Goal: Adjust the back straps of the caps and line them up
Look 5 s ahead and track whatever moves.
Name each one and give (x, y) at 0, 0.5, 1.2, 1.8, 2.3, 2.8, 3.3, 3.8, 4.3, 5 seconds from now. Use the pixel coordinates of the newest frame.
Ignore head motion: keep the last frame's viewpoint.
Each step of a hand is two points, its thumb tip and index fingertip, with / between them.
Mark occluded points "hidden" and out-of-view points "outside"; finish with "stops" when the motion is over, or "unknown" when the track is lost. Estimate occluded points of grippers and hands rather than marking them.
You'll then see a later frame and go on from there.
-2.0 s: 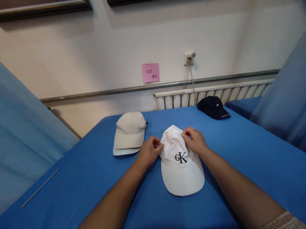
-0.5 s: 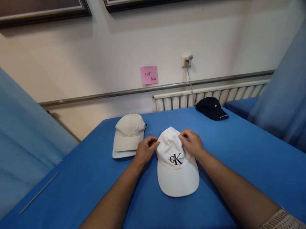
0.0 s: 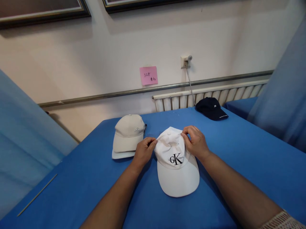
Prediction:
white cap with black CK logo: (177, 162) (180, 160) (181, 160) (181, 160) (178, 157) (179, 156) (178, 157) (177, 157) (176, 159) (208, 135)
left hand: (156, 141)/(157, 144) (156, 140)/(157, 138) (164, 151)/(162, 154) (166, 153)/(163, 160) (164, 149)/(160, 156) (168, 145)/(167, 147) (165, 144)/(164, 147) (162, 144)/(161, 147) (157, 144)/(156, 146) (154, 142)/(153, 145)
right hand: (184, 134)/(183, 136) (185, 133)/(184, 135) (184, 133)/(183, 136) (183, 134)/(183, 136) (185, 132)/(185, 134) (183, 133)/(183, 136) (184, 132)/(183, 134) (189, 130)/(189, 128) (190, 192)/(187, 193) (229, 149)/(234, 150)

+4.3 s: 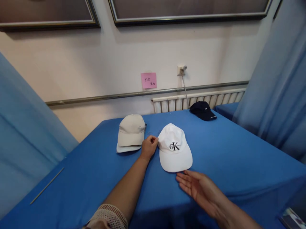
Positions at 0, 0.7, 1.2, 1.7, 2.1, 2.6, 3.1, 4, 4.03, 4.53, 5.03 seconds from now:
white cap with black CK logo: (175, 148) (200, 131) (233, 128) stops
beige baseball cap: (131, 130) (131, 130) (131, 130) (131, 130) (131, 130) (132, 131) (140, 128) (165, 129) (165, 129) (164, 128) (174, 123)
left hand: (157, 139)/(157, 141) (155, 138)/(153, 141) (156, 138)/(154, 141) (156, 139)/(155, 141) (153, 139)/(153, 140) (131, 134)/(118, 135) (137, 131)/(126, 125) (157, 141)/(161, 138) (157, 141)/(162, 138) (161, 146)/(169, 137) (165, 152)/(168, 138)
right hand: (186, 171)/(183, 173) (216, 142)/(220, 143) (252, 144)/(256, 144) (246, 148)/(250, 148) (182, 138)/(181, 133) (175, 145)/(173, 143) (175, 145)/(172, 144) (174, 143)/(173, 143) (174, 141)/(173, 141) (174, 134)/(175, 132) (182, 129)/(187, 125)

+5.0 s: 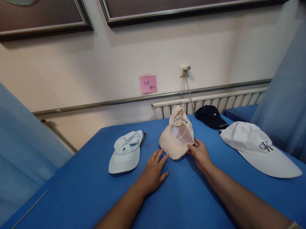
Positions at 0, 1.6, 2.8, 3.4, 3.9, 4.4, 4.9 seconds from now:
beige baseball cap: (178, 134) (174, 146) (172, 145) (170, 148) stops
left hand: (166, 174)/(170, 155) (157, 165)/(167, 153) (166, 167)/(172, 161) (162, 163)/(165, 152) (163, 164)/(167, 156) (170, 169)/(173, 162) (171, 168)/(172, 166)
right hand: (187, 144)/(193, 137) (187, 145)/(190, 135) (174, 164)/(171, 162) (184, 148)/(184, 152) (175, 170)/(175, 171) (175, 161)/(176, 160) (174, 166)/(173, 163)

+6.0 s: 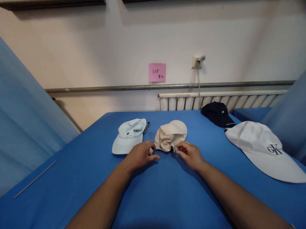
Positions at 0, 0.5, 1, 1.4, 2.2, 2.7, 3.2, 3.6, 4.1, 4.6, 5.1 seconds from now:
left hand: (160, 159)/(156, 151) (157, 165)/(157, 154) (154, 159)/(158, 155) (168, 167)/(166, 167) (168, 153)/(168, 156) (168, 154)/(166, 157) (168, 154)/(167, 158) (168, 155)/(167, 158) (169, 155)/(168, 157) (165, 154)/(166, 155) (167, 155)/(168, 155)
right hand: (177, 151)/(175, 148) (181, 146)/(179, 143) (180, 146)/(179, 144) (177, 150)/(177, 147) (176, 154)/(173, 150) (174, 157)/(172, 154) (174, 157)/(172, 154) stops

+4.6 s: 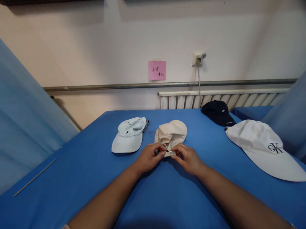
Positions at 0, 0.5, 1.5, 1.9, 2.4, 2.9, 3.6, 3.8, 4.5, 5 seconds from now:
left hand: (164, 153)/(165, 154) (166, 154)/(167, 154) (165, 157)/(168, 156) (166, 157)/(168, 156) (170, 161)/(171, 152) (168, 155)/(169, 152) (170, 157)/(171, 155) (169, 158)/(170, 155) (167, 155)/(169, 151) (170, 155)/(170, 149)
right hand: (173, 156)/(171, 153) (173, 158)/(170, 154) (173, 158)/(170, 154) (172, 158)/(170, 155) (173, 157)/(170, 153) (178, 144)/(178, 144) (172, 154)/(174, 154) (173, 152)/(176, 154) (174, 150)/(172, 156) (172, 154)/(172, 151)

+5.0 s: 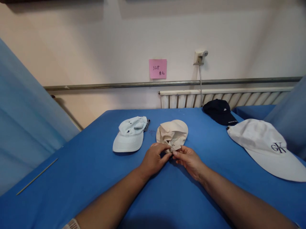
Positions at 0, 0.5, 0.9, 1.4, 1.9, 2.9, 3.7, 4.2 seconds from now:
left hand: (171, 155)/(172, 148) (168, 151)/(171, 147) (169, 151)/(170, 145) (166, 147)/(165, 151) (160, 142)/(158, 146) (171, 155)/(170, 151) (173, 157)/(174, 154) (173, 157)/(173, 154)
right hand: (173, 153)/(173, 151) (176, 148)/(176, 148) (178, 150)/(176, 147) (174, 153)/(172, 151) (173, 151)/(173, 149) (173, 152)/(174, 159) (174, 149)/(176, 153) (175, 148)/(178, 153)

